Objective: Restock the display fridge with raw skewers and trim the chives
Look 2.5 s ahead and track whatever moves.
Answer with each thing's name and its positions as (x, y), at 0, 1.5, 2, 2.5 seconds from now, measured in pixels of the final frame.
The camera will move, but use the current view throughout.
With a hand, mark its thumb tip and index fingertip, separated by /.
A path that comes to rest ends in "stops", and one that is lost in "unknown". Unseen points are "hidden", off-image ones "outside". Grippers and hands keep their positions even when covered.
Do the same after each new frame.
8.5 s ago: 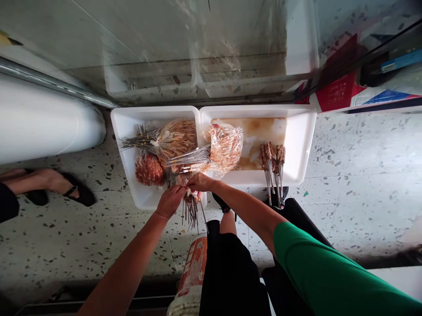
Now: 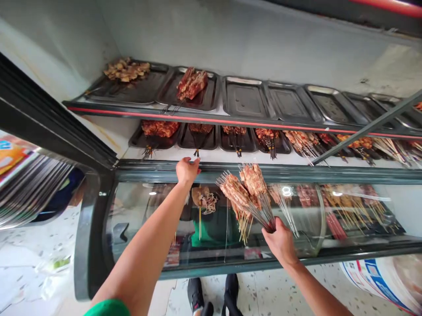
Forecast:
small bunch of meat on metal skewers: (249, 195) (231, 136) stops
right hand: (266, 227)/(269, 227) (232, 145)/(238, 145) (234, 137)/(241, 146) (244, 146)/(245, 152)

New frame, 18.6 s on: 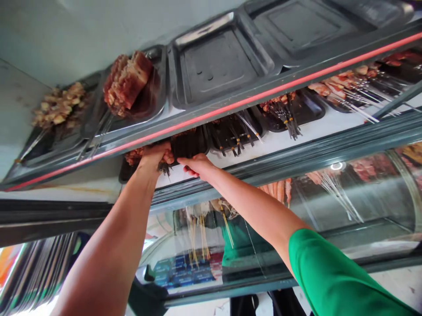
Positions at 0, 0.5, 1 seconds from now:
large bundle of pale meat skewers: (191, 146) (195, 143) (210, 145)
right hand: (180, 158)/(185, 164) (206, 170)/(207, 177) (222, 185)/(224, 196)

